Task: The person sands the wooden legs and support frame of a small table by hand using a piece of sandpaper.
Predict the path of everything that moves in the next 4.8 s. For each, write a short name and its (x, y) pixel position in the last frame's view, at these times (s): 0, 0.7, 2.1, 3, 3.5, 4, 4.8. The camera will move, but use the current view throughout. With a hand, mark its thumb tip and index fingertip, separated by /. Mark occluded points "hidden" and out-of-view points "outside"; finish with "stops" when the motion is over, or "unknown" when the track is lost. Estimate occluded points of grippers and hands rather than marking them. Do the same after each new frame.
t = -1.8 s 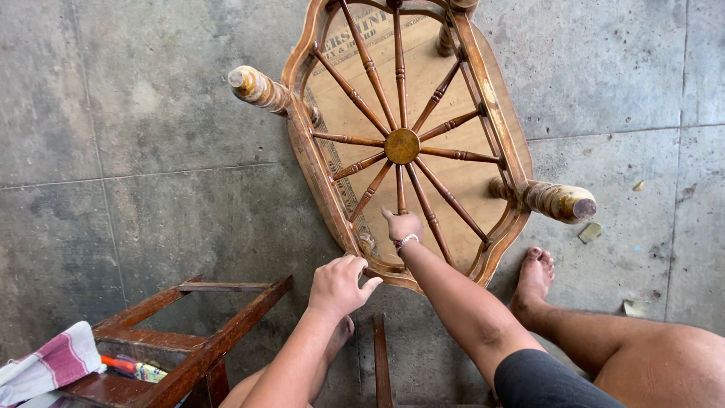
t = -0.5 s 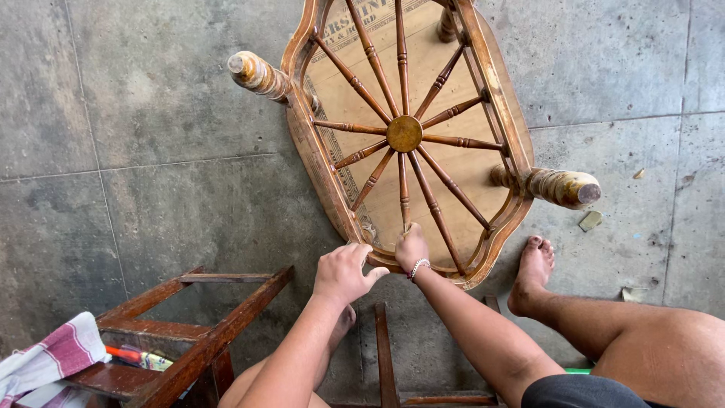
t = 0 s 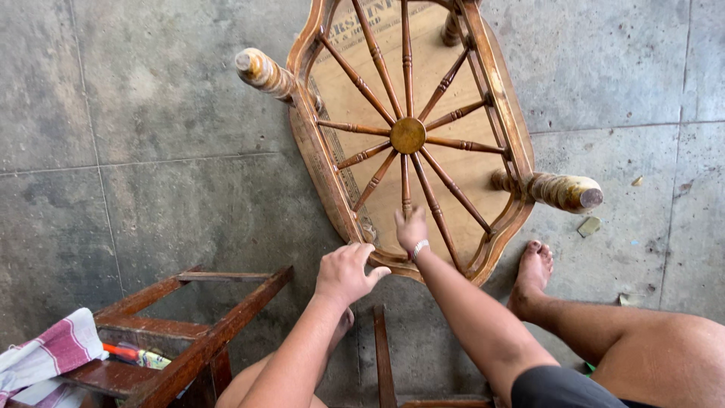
small wooden table with spoked frame: (408, 136) (408, 133) (416, 133) (407, 169) (407, 169) (394, 134) (390, 114)
piece of sandpaper: (407, 211) (410, 232) (405, 184) (411, 249) (439, 305) (566, 135) (585, 115)
left hand: (388, 268)/(367, 247) (389, 268)/(369, 246) (391, 271)/(371, 248) (409, 303)/(396, 254) (425, 311)/(426, 301) (348, 253)/(340, 247) (272, 237)/(326, 235)
right hand: (395, 210)/(410, 209) (399, 230)/(402, 235) (402, 183)/(407, 190) (431, 255)/(430, 252) (456, 297)/(460, 291) (588, 143)/(578, 153) (610, 132)/(590, 130)

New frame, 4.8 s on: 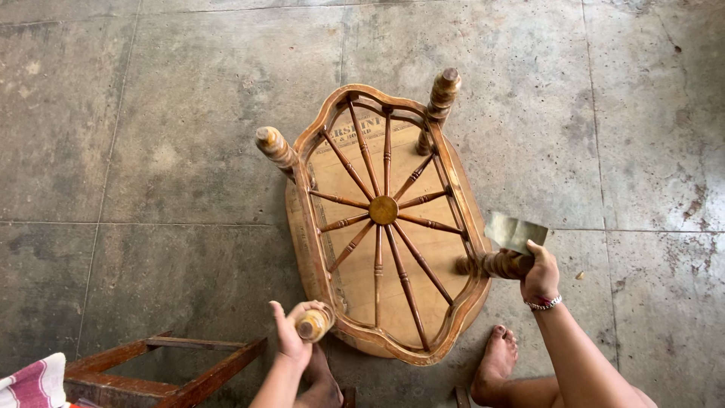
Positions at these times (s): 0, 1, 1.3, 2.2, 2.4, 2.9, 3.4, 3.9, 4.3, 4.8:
small wooden table with spoked frame: (383, 212) (411, 319) (411, 331) outside outside outside outside outside outside outside
piece of sandpaper: (515, 232) (663, 228) (668, 233) (715, 315) (719, 331) outside (371, 315) (381, 323) (371, 342) (386, 323)
left hand: (268, 303)/(316, 309) (221, 253)/(252, 288) (214, 247)/(260, 268) (144, 356)/(220, 324) outside outside outside outside outside outside
right hand: (533, 244)/(521, 243) (671, 258)/(628, 279) (683, 244)/(644, 258) outside/(668, 345) outside/(671, 361) outside (385, 325)/(388, 316) (387, 333)/(378, 320) (375, 352)/(368, 350) (395, 338)/(377, 329)

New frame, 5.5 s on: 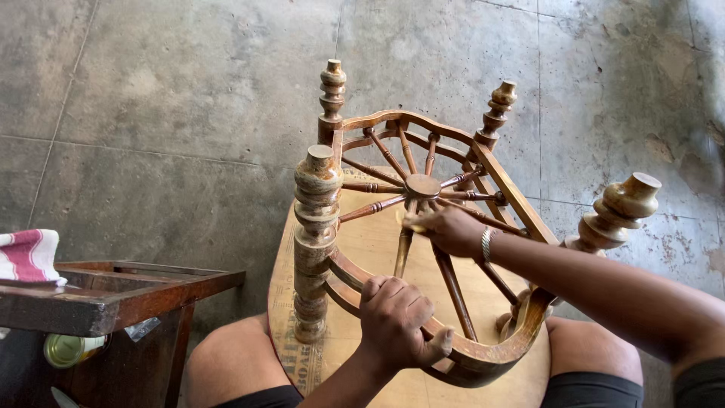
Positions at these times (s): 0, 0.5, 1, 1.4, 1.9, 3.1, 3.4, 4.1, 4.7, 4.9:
small wooden table with spoked frame: (421, 255) (429, 277) (427, 267) (429, 269) (429, 263) (472, 250) (504, 240) (533, 217) stops
piece of sandpaper: (412, 222) (399, 242) (405, 233) (405, 249) (412, 215) (423, 208) (430, 188) (374, 218) (361, 216) (358, 215)
left hand: (454, 329)/(420, 322) (454, 328)/(421, 319) (457, 331)/(433, 312) (461, 336)/(437, 314) (461, 334)/(435, 315) (447, 239)/(422, 208) (424, 194)/(420, 188) (384, 207)/(384, 202) (373, 206)/(364, 211) (380, 201)/(372, 210)
right hand: (425, 237)/(405, 226) (410, 242)/(401, 237) (406, 237)/(404, 235) (413, 255)/(401, 256) (413, 222)/(403, 217) (436, 210)/(425, 206) (491, 231)/(492, 200) (494, 237)/(485, 228) (493, 241)/(481, 237) (493, 241)/(480, 235)

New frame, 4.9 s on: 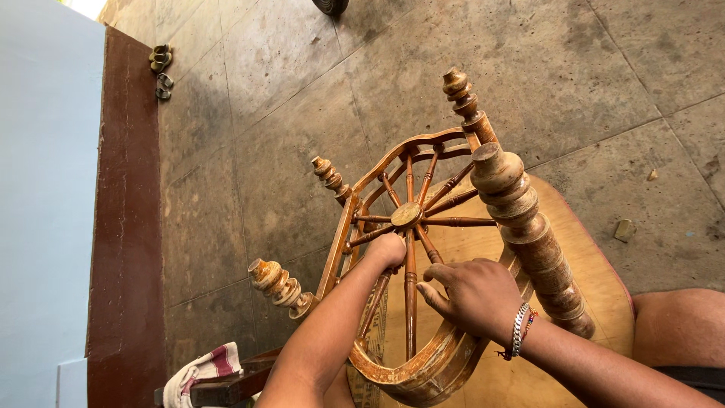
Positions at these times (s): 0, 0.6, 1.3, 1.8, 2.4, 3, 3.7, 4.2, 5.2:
small wooden table with spoked frame: (431, 252) (426, 251) (434, 251) (486, 292) (474, 346) (445, 309) (434, 318) (428, 307) (407, 320)
piece of sandpaper: (394, 269) (396, 265) (394, 246) (387, 248) (397, 251) (398, 254) (399, 257) (410, 254) hidden
left hand: (397, 252)/(397, 262) (397, 247)/(393, 252) (400, 259)/(392, 260) (386, 270)/(383, 273) (402, 264)/(391, 265) (404, 264)/(390, 270) (396, 266)/(393, 270) (405, 266)/(403, 270) (423, 247)/(434, 246)
right hand: (422, 288)/(428, 277) (423, 293)/(446, 301) (448, 363)/(417, 328) (452, 366)/(416, 324) (473, 379)/(450, 327) (465, 355)/(446, 304) (460, 405)/(440, 349) (459, 396)/(445, 337) (468, 305)/(490, 296)

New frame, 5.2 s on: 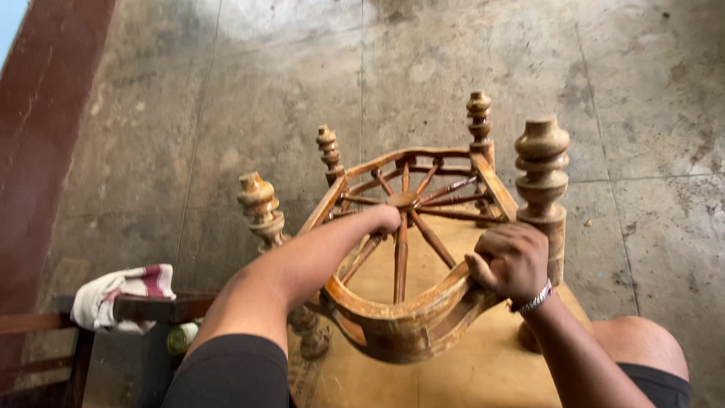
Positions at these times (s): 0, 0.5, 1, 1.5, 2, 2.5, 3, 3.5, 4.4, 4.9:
small wooden table with spoked frame: (413, 252) (414, 246) (428, 236) (430, 240) (424, 247) (418, 249) (418, 249) (419, 250) (434, 256) (444, 260)
left hand: (401, 229)/(411, 232) (398, 220)/(404, 223) (386, 225)/(388, 234) (398, 214)/(389, 222) (390, 237)/(392, 222) (379, 220)/(395, 213) (395, 228)/(387, 229) (389, 218)/(386, 225) (391, 224)/(390, 233) (393, 219)/(378, 218)

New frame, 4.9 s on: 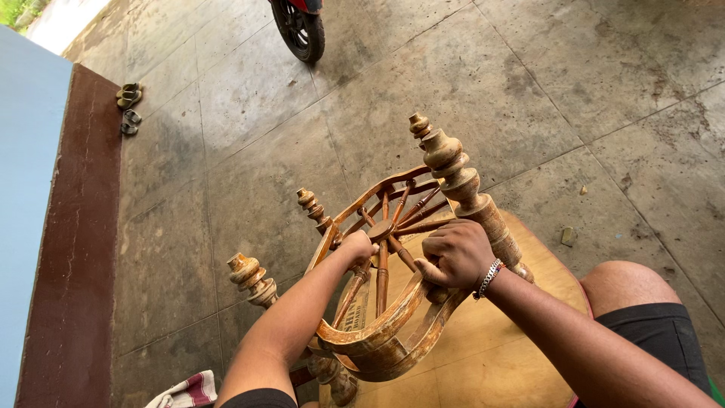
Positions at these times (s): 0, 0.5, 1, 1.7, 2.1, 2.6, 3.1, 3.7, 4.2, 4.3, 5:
left hand: (378, 248)/(365, 251) (373, 266)/(368, 263) (360, 260)/(363, 260) (374, 261)/(382, 259) (377, 261)/(380, 257) (380, 262)/(380, 269) (380, 259)/(368, 254) (379, 254)/(375, 261) (378, 255)/(374, 256) (378, 255)/(371, 255) (378, 257)/(369, 247)

